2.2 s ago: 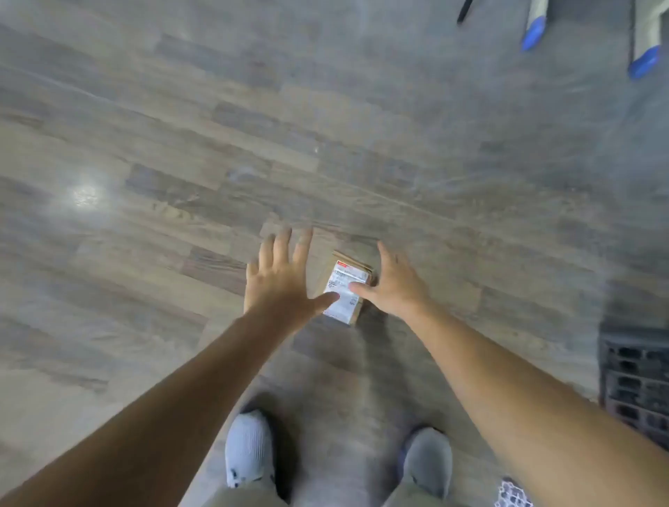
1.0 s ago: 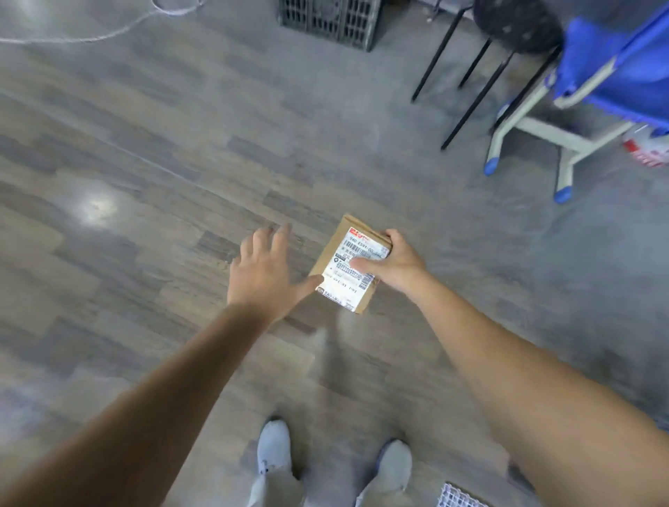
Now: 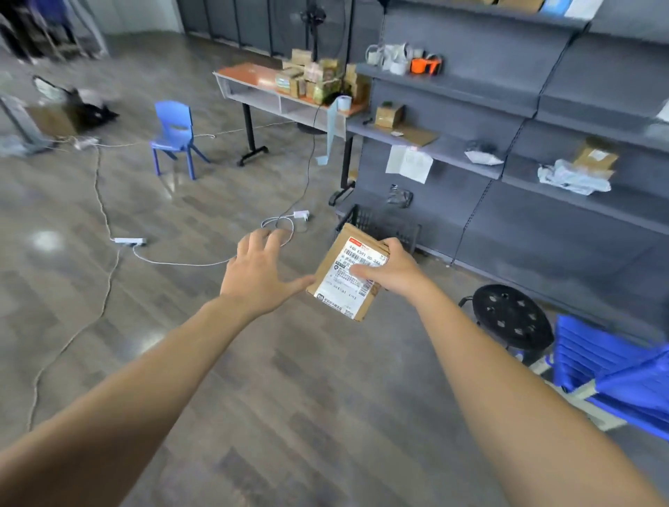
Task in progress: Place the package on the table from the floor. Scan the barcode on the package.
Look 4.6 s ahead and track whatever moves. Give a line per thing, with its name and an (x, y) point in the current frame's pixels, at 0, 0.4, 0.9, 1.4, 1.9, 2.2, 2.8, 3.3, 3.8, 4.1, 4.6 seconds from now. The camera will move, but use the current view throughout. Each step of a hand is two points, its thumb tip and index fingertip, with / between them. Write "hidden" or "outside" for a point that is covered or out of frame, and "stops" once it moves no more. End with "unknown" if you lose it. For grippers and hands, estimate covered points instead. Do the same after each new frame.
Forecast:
flat cardboard package with white shipping label: (349, 272) (302, 184) (264, 119) (241, 88) (223, 62) (227, 50) (259, 50) (280, 54) (293, 60) stops
left hand: (315, 276)/(285, 229) (277, 184)/(254, 153) (242, 119)/(225, 95) (218, 79)/(204, 61) (203, 56)/(195, 43) (208, 46)/(204, 37) (247, 41)/(246, 30) (268, 43)/(270, 37) (287, 46)/(293, 42) (295, 44)/(301, 38) (310, 50)/(317, 44)
right hand: (350, 268)/(372, 247) (300, 178)/(319, 167) (262, 114)/(277, 111) (240, 82)/(253, 82) (223, 57)/(238, 58) (228, 46)/(241, 47) (259, 44)/(272, 46) (278, 50)/(291, 52) (294, 54)/(306, 54) (301, 50)/(310, 52) (321, 51)/(325, 52)

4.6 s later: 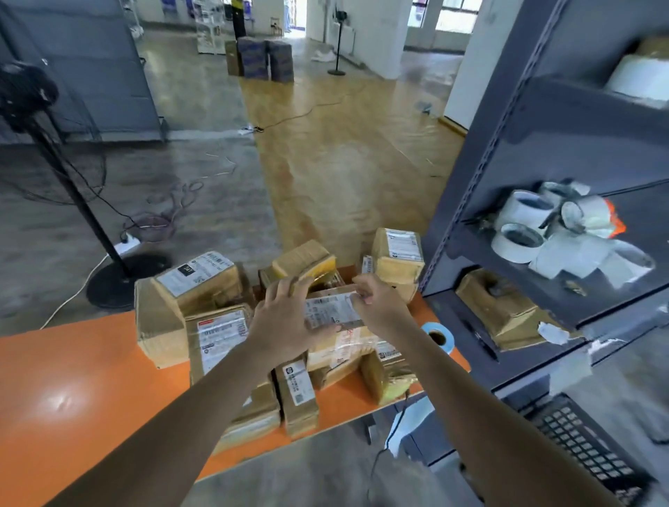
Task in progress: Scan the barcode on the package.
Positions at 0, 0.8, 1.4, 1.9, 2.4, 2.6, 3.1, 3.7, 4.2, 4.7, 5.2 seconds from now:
cardboard box with red-printed tape: (337, 322) (337, 322) (337, 322) (337, 322) (337, 322) (337, 322) (335, 317) (336, 327) (331, 307) (338, 303) (341, 326)
black corded barcode scanner: (400, 332) (400, 332) (400, 332) (400, 332) (400, 332) (413, 331) (413, 311) (383, 306) (386, 295) (395, 290) (405, 298)
left hand: (340, 323)/(311, 274) (394, 349)/(376, 298) (415, 368)/(389, 328) (418, 384)/(396, 348) (408, 386)/(383, 355) (405, 376)/(378, 347) (355, 334)/(328, 306) (329, 337)/(300, 310) (306, 316)/(289, 283) (313, 316)/(294, 279) (326, 289)/(333, 276)
right hand: (352, 294)/(352, 280) (423, 328)/(419, 322) (411, 354)/(412, 370) unknown

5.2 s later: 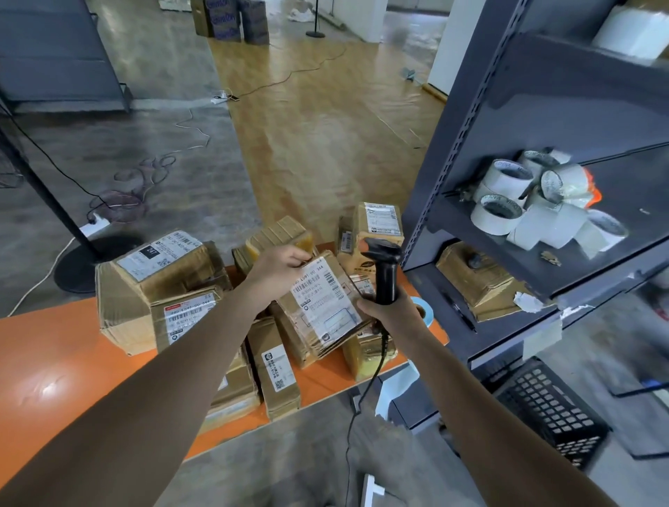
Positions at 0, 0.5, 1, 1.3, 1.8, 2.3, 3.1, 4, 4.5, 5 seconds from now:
cardboard box with red-printed tape: (320, 305) (320, 310) (320, 310) (320, 309) (315, 285) (301, 264) (295, 269) (319, 304) (320, 311) (317, 302)
black corded barcode scanner: (385, 275) (387, 286) (391, 283) (392, 281) (391, 259) (363, 253) (352, 263) (381, 286) (416, 292) (408, 304)
left hand: (302, 269)/(309, 255) (298, 273)/(285, 259) (294, 287)/(292, 283) (294, 284)/(293, 279) (300, 269)/(288, 257) (269, 232)/(263, 230) (265, 239)/(255, 226) (295, 270)/(288, 276) (290, 280)/(269, 270) (371, 293)/(365, 270)
right hand: (351, 303)/(371, 289) (356, 311)/(371, 303) (359, 306)/(377, 297) (358, 303)/(377, 296) (368, 275)/(377, 278) (344, 256)/(344, 253) (337, 262)/(335, 275) (360, 289)/(359, 295) (397, 306)/(401, 309) (392, 317)/(397, 320)

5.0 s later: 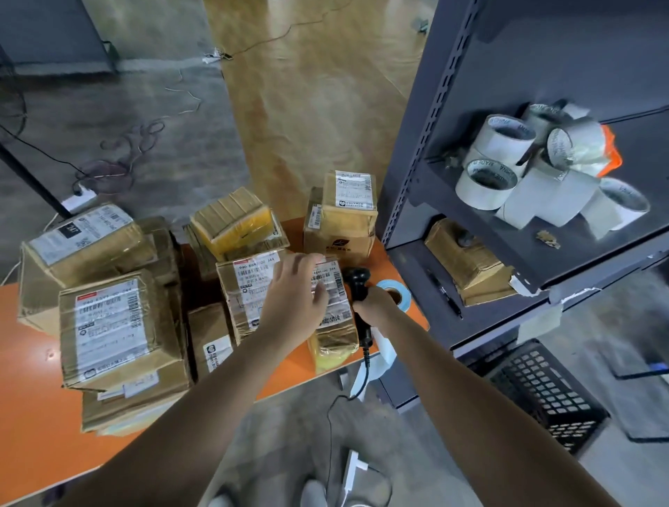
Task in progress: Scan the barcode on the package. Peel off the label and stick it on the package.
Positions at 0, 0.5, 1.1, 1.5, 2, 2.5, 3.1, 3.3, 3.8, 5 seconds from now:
black corded barcode scanner: (360, 297) (360, 303) (362, 322) stops
blue label roll with trailing backing strip: (393, 297) (393, 297) (390, 301) (393, 297) (413, 263) (366, 271) (358, 275) (360, 275) (355, 281) (374, 282)
small white sticker with handwriting: hidden hidden hidden hidden (409, 262) (364, 280) (366, 281) (366, 278) (381, 257) (378, 250)
left hand: (323, 281)/(319, 252) (345, 298)/(348, 267) (365, 300)/(371, 273) (369, 302)/(373, 276) (379, 267)/(377, 265) (355, 251)/(349, 254) (351, 254)/(346, 257) (350, 255)/(344, 255) (344, 253)/(343, 253) (356, 256)/(358, 253)
right hand: (360, 304)/(362, 309) (351, 304)/(357, 306) (384, 303)/(383, 296) (387, 303)/(393, 292) (427, 275)/(420, 279) (382, 283)/(377, 262) (384, 269)/(382, 265) (390, 269)/(385, 268) (407, 259)/(401, 264) (375, 287)/(384, 266)

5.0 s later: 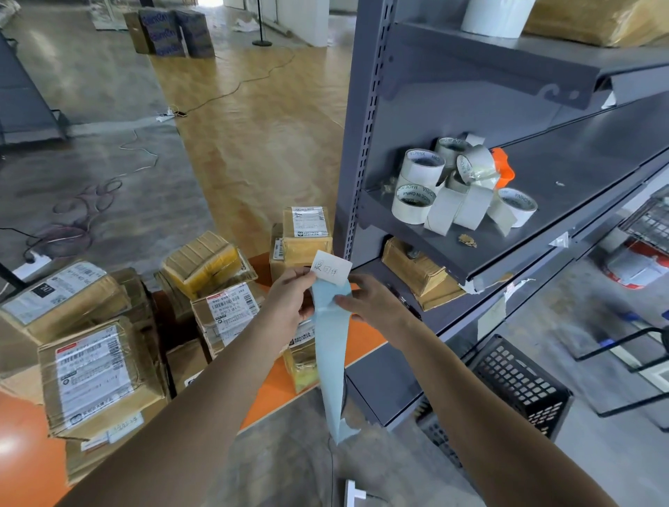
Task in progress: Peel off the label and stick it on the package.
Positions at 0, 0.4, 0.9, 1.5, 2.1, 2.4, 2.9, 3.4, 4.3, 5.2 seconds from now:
cardboard box with red-printed tape: (230, 317) (230, 317) (230, 317) (230, 317) (230, 317) (230, 317) (230, 317) (230, 317) (233, 326) (259, 344)
blue label roll with trailing backing strip: (330, 294) (357, 287) (361, 308) (350, 312) (354, 314) stops
small white sticker with handwriting: (331, 268) (331, 265) (330, 275) (319, 275) (270, 280) (250, 284) (244, 334) (247, 336) (246, 338) (272, 361)
left hand: (314, 276)/(316, 273) (316, 269)/(316, 266) (316, 283)/(318, 279) (307, 285)/(310, 282) (250, 295)/(257, 291) (211, 310)/(222, 309) (203, 339)/(212, 332) (220, 351)/(228, 326) (229, 340)/(217, 336) (245, 364)/(220, 350)
right hand: (333, 299)/(340, 281) (362, 291)/(367, 281) (358, 313)/(362, 300) (344, 292)/(346, 296) (287, 273)/(284, 276) (266, 273)/(262, 280) (261, 311)/(267, 324) (263, 315)/(267, 327) (255, 322)/(275, 316) (302, 335)/(317, 336)

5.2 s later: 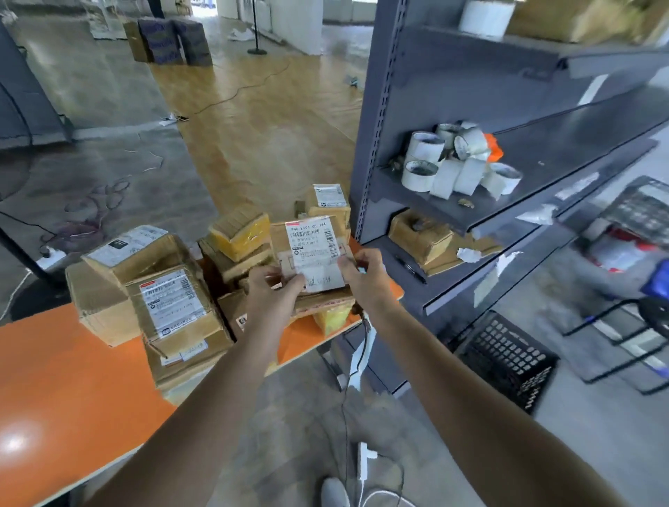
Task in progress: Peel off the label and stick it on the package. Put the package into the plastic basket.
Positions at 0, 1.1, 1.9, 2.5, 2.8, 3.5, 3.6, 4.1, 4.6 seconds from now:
cardboard box with red-printed tape: (313, 260) outside outside (599, 315) (543, 344) (464, 388) (463, 389) (510, 381) (510, 381)
small white sticker with handwriting: (321, 276) outside outside (604, 328) (549, 354) (467, 391) (466, 391) (524, 385) (633, 372)
left hand: (303, 274)/(281, 268) outside outside (614, 324)/(587, 324) (547, 349)/(539, 354) (477, 392)/(474, 395) (476, 392)/(481, 394) (522, 377)/(496, 360) (614, 369)/(581, 360)
right hand: (343, 256)/(353, 259) outside outside (604, 312)/(596, 314) (552, 336)/(538, 342) (465, 382)/(465, 388) (464, 383)/(462, 388) (514, 357)/(502, 343) (595, 343)/(564, 321)

